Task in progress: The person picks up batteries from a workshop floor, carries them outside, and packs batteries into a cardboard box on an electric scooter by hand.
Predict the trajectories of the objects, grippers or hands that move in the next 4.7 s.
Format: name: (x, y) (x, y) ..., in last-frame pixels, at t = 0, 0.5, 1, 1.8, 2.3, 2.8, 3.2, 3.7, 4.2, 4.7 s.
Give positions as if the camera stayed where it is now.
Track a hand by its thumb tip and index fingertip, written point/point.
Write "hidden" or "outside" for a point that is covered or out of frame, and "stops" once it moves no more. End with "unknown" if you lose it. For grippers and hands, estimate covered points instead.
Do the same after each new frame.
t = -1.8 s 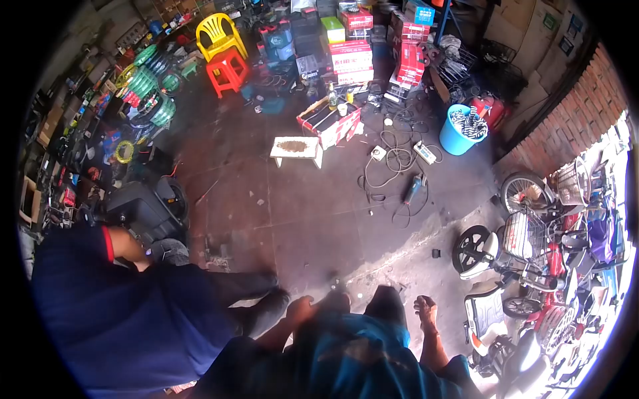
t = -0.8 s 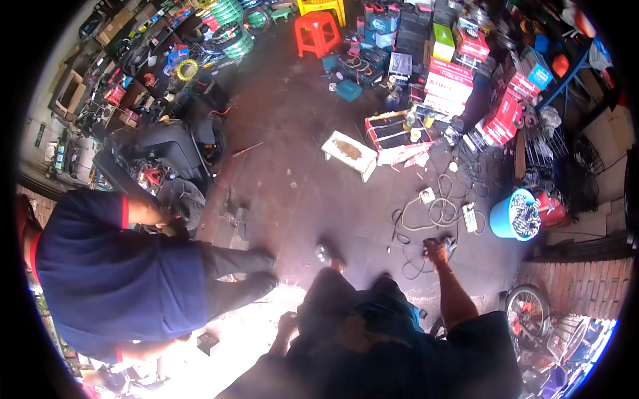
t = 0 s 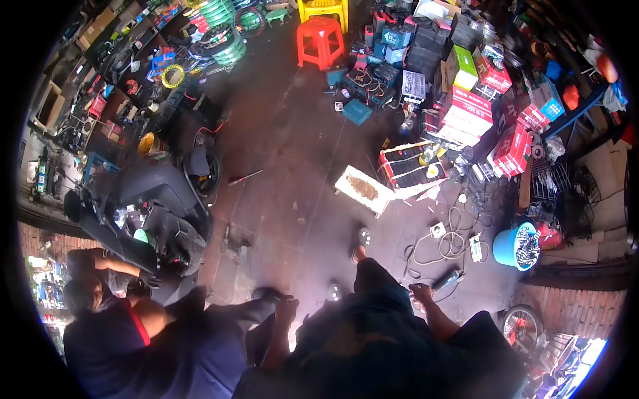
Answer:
left hand: (295, 305)/(292, 300) (294, 277)/(292, 275) (248, 216)/(245, 217) (234, 163)/(233, 170) (225, 112)/(225, 119) (194, 83)/(193, 88) (200, 71)/(200, 75) (206, 67)/(206, 72) (182, 71)/(182, 74) (173, 67)/(174, 71)
right hand: (408, 286)/(409, 288) (403, 187)/(404, 190) (357, 180)/(358, 181) (318, 103)/(317, 104) (282, 50)/(281, 52) (266, 59)/(268, 56) (259, 41)/(258, 43) (251, 28)/(251, 32) (226, 34)/(226, 33) (208, 38)/(210, 39)

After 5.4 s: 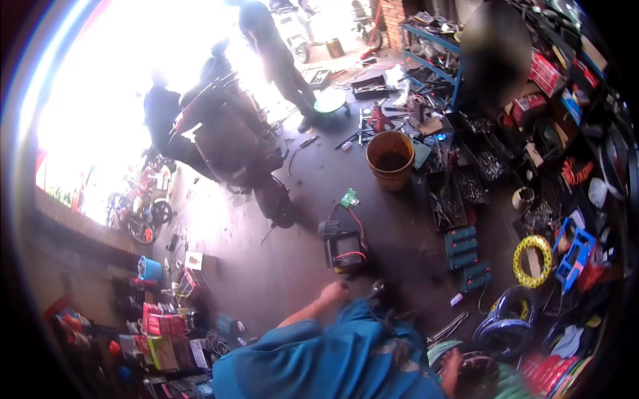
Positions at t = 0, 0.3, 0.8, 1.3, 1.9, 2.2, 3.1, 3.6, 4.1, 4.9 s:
left hand: (349, 293)/(345, 289) (333, 283)/(331, 281) (342, 286)/(339, 283) (407, 295)/(400, 290) (404, 310)/(397, 305) (408, 303)/(401, 300) (366, 311)/(364, 310) (377, 314)/(371, 310) (377, 339)/(372, 336) (422, 265)/(419, 264)
right hand: (456, 349)/(452, 351) (439, 341)/(436, 342) (442, 339)/(439, 340) (488, 339)/(485, 340) (491, 343)/(487, 345) (491, 342)/(488, 344) (482, 316)/(480, 320) (489, 308)/(487, 310) (486, 318)/(484, 320) (471, 248)/(477, 247)

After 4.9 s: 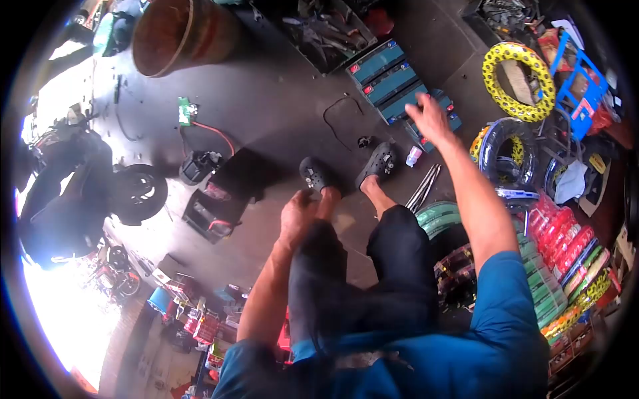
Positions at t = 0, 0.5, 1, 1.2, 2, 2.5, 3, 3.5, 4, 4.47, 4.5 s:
teal battery: (375, 63) (374, 64) (352, 79) (339, 90) (300, 136) (285, 148) (277, 254) (288, 349) (311, 350) (287, 353) (280, 356)
teal battery: (389, 84) (389, 84) (389, 84) (389, 84) (333, 132) (336, 129) (345, 127) (398, 191) (356, 268) (244, 308) (233, 311)
left hand: (315, 203)/(311, 194) (341, 175)/(337, 162) (323, 160)/(319, 149) (320, 143)/(305, 125) (315, 147)/(288, 144) (290, 164)/(271, 159) (283, 271)/(260, 266) (297, 368)/(282, 365) (319, 364)/(319, 365) (290, 361)/(297, 365) (282, 363)/(289, 367)
right hand: (409, 107)/(419, 95) (382, 38)/(391, 40) (354, 53)/(366, 53) (339, 66)/(356, 61) (330, 147)/(346, 123) (332, 150)/(346, 126) (335, 146)/(352, 116) (383, 253)/(402, 197) (363, 336)/(367, 299) (253, 361)/(224, 340) (242, 361)/(213, 340)

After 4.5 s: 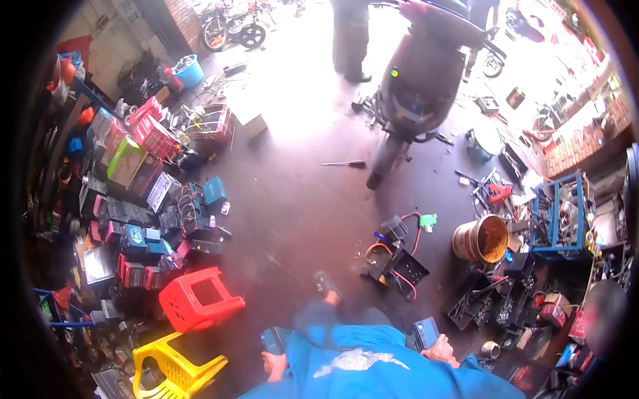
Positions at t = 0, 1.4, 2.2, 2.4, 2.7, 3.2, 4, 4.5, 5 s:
teal battery: (274, 341) (214, 107) (241, 37) (251, 28) (270, 9) (300, 2) outside outside outside
teal battery: (424, 334) (308, 61) (307, 18) (308, 13) (317, 8) (336, 4) (384, 3) (409, 4) (432, 15)
left hand: (285, 353)/(265, 355) (224, 93)/(209, 100) (246, 29)/(237, 31) (253, 21)/(246, 21) (273, 4)/(267, 3) outside outside outside outside
right hand: (420, 355)/(441, 339) (301, 61)/(319, 58) (301, 14)/(315, 15) (300, 9)/(313, 11) (309, 3)/(320, 6) outside/(337, 2) outside outside (431, 7)/(435, 11)

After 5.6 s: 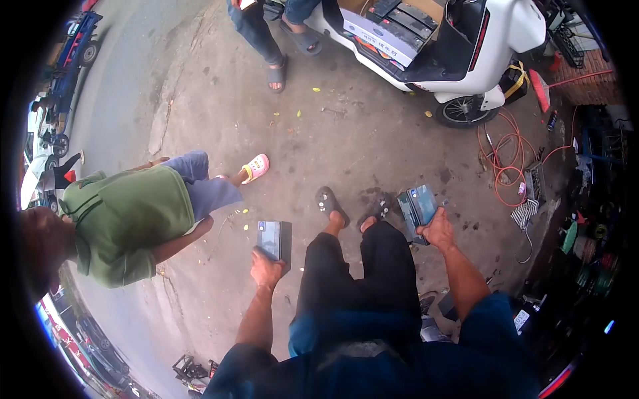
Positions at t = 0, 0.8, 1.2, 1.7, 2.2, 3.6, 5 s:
teal battery: (274, 244) (331, 161) stops
teal battery: (418, 210) (351, 153) stops
black battery with white wire: (383, 7) (383, 7) (383, 7) (383, 7) (383, 7) (387, 2) (339, 12)
left hand: (281, 263)/(261, 254) (342, 165)/(325, 166) (315, 179)/(304, 176) (277, 136)/(271, 130) (364, 12)/(358, 3) (387, 9)/outside (344, 14)/(319, 7)
right hand: (419, 231)/(438, 213) (348, 159)/(361, 150) (378, 150)/(387, 140) (400, 50)/(406, 47) (397, 40)/(406, 26) stops

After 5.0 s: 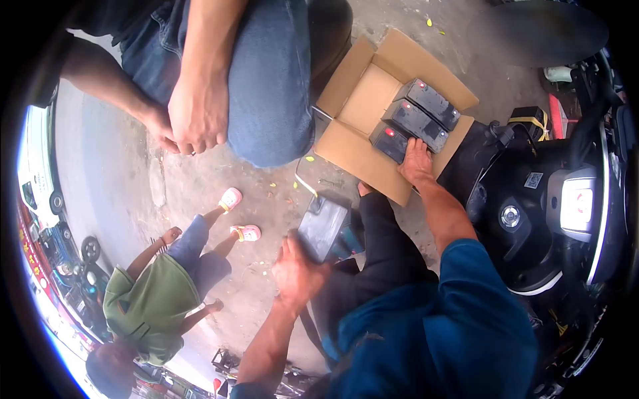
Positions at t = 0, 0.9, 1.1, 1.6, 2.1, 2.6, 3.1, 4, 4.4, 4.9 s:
black battery with white wire: (321, 227) (312, 372) (329, 381) (357, 389) (375, 389) outside (417, 397) (455, 391) (474, 386) (496, 376)
black battery: (396, 144) (331, 326) (284, 349) (252, 358) (305, 393) outside outside outside (453, 398) (486, 383)
left hand: (329, 260)/(295, 234) (321, 384)/(314, 383) (336, 391)/(335, 390) (353, 396)/(365, 395) (365, 398)/(380, 393) outside outside/(420, 398) (453, 395)/(457, 393) (471, 390)/(477, 386) (493, 381)/(497, 378)
right hand: (403, 165)/(412, 143) (346, 342)/(340, 331) (300, 362)/(288, 351) (254, 362)/(240, 359) (304, 397)/(297, 397) outside outside outside (454, 398)/(451, 398) (485, 385)/(485, 384)

